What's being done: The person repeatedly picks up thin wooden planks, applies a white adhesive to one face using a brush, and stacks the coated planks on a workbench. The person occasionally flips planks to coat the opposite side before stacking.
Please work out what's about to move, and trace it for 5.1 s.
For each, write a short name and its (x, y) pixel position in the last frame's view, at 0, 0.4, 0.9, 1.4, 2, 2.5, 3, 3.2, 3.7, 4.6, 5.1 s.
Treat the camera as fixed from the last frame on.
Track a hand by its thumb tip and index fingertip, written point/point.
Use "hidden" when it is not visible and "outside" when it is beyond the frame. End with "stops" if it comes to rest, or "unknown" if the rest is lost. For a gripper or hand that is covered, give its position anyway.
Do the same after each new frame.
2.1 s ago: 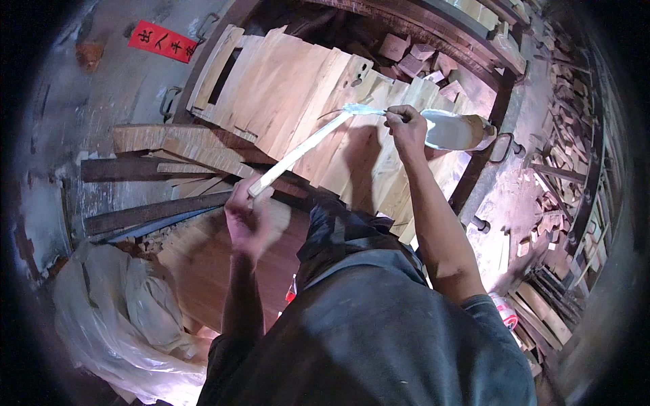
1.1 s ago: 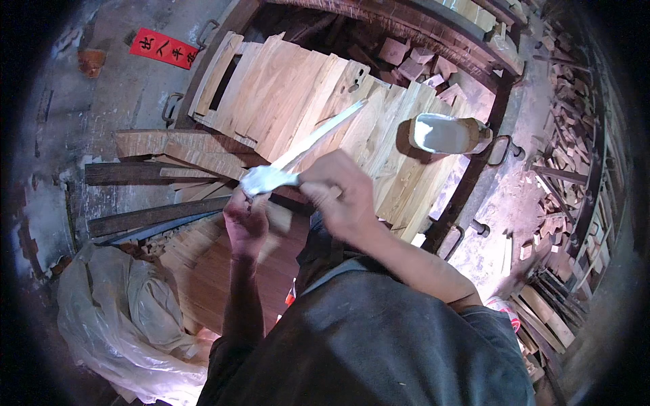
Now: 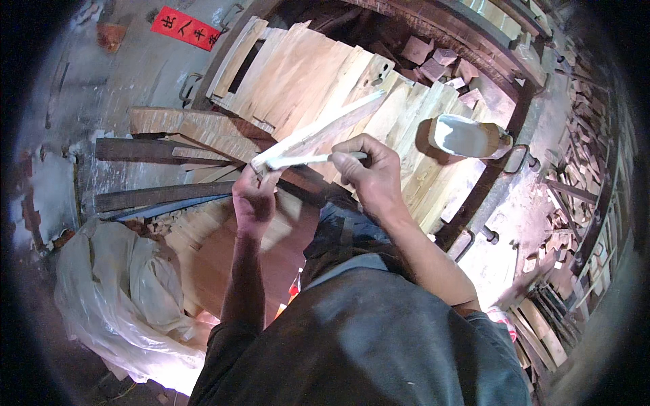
pale wooden plank with notched end: (320, 132) (332, 143) (333, 156) (335, 159) (356, 157) (357, 157) (354, 156) (349, 155) (336, 116) (551, 229) (561, 242)
glue brush: (310, 159) (407, 118) (416, 164) (457, 152) (454, 139) (457, 151) (460, 149) (459, 150) (456, 155) hidden hidden
left hand: (275, 170)/(274, 161) (287, 180)/(281, 166) (284, 194)/(295, 182) (289, 208)/(299, 193) (312, 215)/(320, 209) (316, 212)/(322, 206) (311, 207)/(325, 200) (307, 198)/(318, 189) (279, 136)/(279, 124) (496, 124)/(488, 114) (506, 205)/(502, 199)
right hand: (335, 159)/(337, 156) (425, 128)/(423, 127) (432, 172)/(433, 171) (473, 165)/(473, 163) (457, 142)/(460, 138) (468, 162)/(467, 163) (472, 167)/(469, 163) (466, 162)/(471, 156) (459, 175)/(474, 161) (548, 269)/(556, 244) (561, 263)/(559, 256)

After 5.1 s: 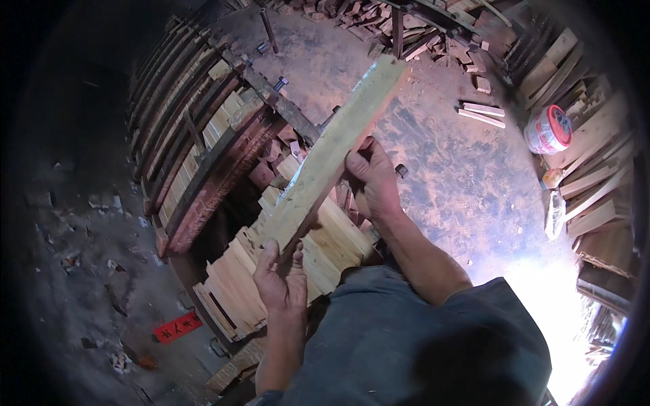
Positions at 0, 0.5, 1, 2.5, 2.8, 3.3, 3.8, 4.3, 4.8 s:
pale wooden plank with notched end: (330, 152) (319, 128) (346, 172) (336, 184) (335, 183) (224, 295) (234, 301) (240, 308) (238, 312)
glue brush: hidden hidden hidden hidden hidden hidden (307, 209) (305, 206) (295, 224)
left hand: (268, 243)/(274, 237) (271, 224)/(280, 210) (333, 278)/(324, 266) (330, 213)/(323, 212) (326, 207)/(319, 207) (183, 306)/(182, 301) (228, 329)/(224, 330) (240, 339)/(234, 335) (240, 339)/(231, 334)
right hand: (352, 149)/(351, 146) (309, 176)/(318, 176) (362, 172)/(359, 174) (346, 231)/(342, 232) (349, 228)/(346, 229) (360, 228)/(358, 224) (311, 205)/(309, 200) (310, 206)/(308, 200) (308, 215)/(305, 218)

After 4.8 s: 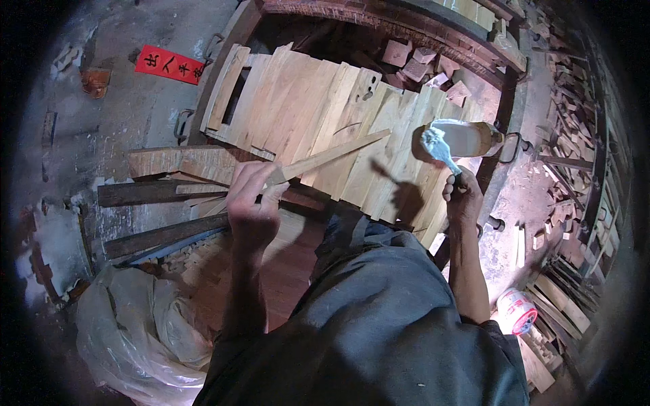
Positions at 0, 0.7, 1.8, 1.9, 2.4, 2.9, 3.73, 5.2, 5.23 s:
pale wooden plank with notched end: (327, 156) (332, 157) (330, 151) (327, 153) (325, 158) (324, 156) (301, 153) (242, 105) (240, 102)
glue brush: (445, 155) (370, 149) (375, 148) (352, 160) (416, 144) (450, 142) (455, 147) hidden hidden
left hand: (280, 184)/(278, 166) (284, 183)/(281, 166) (273, 181)/(269, 165) (275, 181)/(271, 165) (282, 183)/(275, 170) (280, 185)/(275, 174) (270, 180)/(263, 169) (209, 161)/(203, 148) (210, 158)/(203, 146)
right hand: (466, 173)/(456, 165) (397, 149)/(395, 151) (389, 160)/(394, 157) (371, 178)/(376, 171) (442, 164)/(441, 158) (459, 151)/(459, 147) (470, 160)/(472, 144) (315, 47)/(315, 45) (308, 45)/(309, 42)

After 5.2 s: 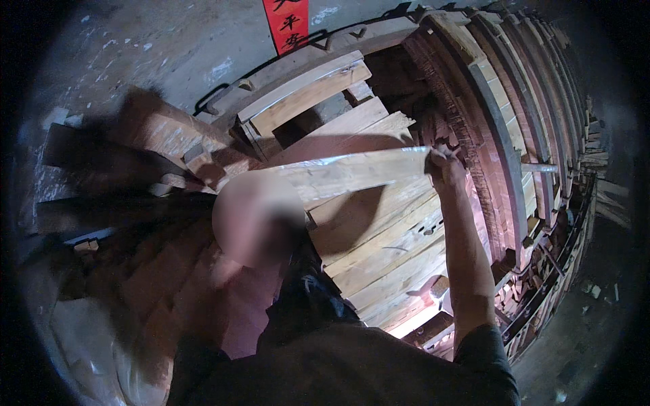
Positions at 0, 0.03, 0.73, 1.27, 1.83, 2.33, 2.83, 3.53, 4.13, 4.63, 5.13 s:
pale wooden plank with notched end: (345, 173) (344, 165) (314, 116) (322, 115) (316, 118) stops
wide whitish wooden plank: (335, 129) (335, 129) (335, 129) (335, 129) (325, 140) (326, 139) (328, 138) (328, 138) (332, 139) (325, 140) (330, 136)
left hand: (251, 201)/(257, 184) (252, 195)/(257, 177) (244, 167)/(252, 158) (258, 169)/(253, 158) (274, 179)/(259, 165) (292, 185)/(265, 171) (297, 183)/(267, 169) (296, 190)/(269, 172) (296, 191)/(277, 172) (280, 179)/(262, 164) (270, 151)/(246, 136)
right hand: (432, 152)/(436, 153) (430, 144)/(434, 146) (395, 82)/(400, 74) (389, 84)/(395, 78) (396, 99)/(398, 96) (397, 114)/(396, 108) (395, 114)/(396, 108) (393, 125)/(400, 106) (399, 124)/(398, 115) (384, 100)/(385, 82) (373, 85)/(365, 74)

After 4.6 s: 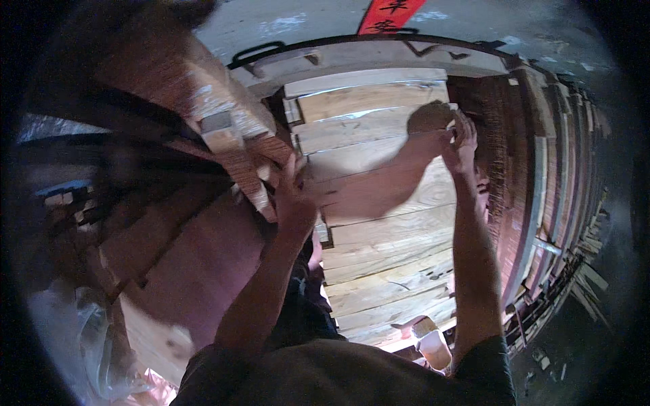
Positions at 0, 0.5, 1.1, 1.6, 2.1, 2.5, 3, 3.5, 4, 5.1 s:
pale wooden plank with notched end: (366, 127) (369, 125) (380, 125) stops
tan wooden plank: (378, 181) (378, 181) (378, 181) (378, 181) (378, 181) (381, 181) (383, 179) (401, 223) (404, 318) (382, 368)
left hand: (308, 181)/(290, 154) (303, 141)/(281, 115) (295, 130)/(266, 106) (287, 99)/(264, 90) (297, 136)/(272, 118) (303, 198)/(286, 181) (311, 186)/(301, 177) (324, 247)/(318, 222) (336, 348)/(345, 345) (333, 390)/(334, 384)
right hand: (443, 128)/(451, 111) (438, 108)/(434, 93) (398, 196)/(422, 173) (373, 176)/(384, 154) (392, 181)/(403, 154) (444, 156)/(454, 145) (450, 151)/(454, 146) (477, 198)/(480, 194) (440, 306)/(460, 300) (434, 336)/(436, 334)

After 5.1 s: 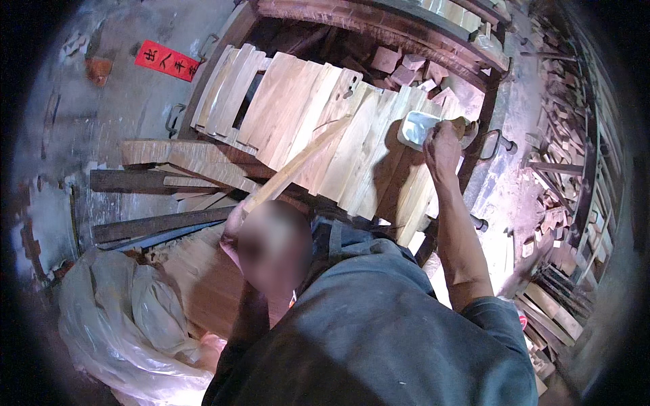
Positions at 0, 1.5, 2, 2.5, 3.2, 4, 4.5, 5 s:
glue brush: (428, 135) (336, 163) (292, 190) (357, 129) (278, 210) (334, 152) (346, 135) (364, 139)
tan wooden plank: (298, 164) (296, 167) (297, 165) (291, 171) (294, 165) (284, 174) (287, 169) (288, 170)
left hand: (265, 212)/(254, 200) (269, 209)/(257, 190) (266, 210)/(255, 188) (263, 215)/(239, 194) (264, 214)/(233, 192) (262, 211)/(226, 196) (259, 212)/(239, 199) (258, 215)/(229, 194)
right hand: (431, 130)/(437, 129) (368, 156)/(367, 159) (316, 197)/(320, 190) (375, 131)/(375, 130) (300, 226)/(299, 217) (351, 161)/(349, 157) (365, 142)/(356, 149) (381, 133)/(380, 145)

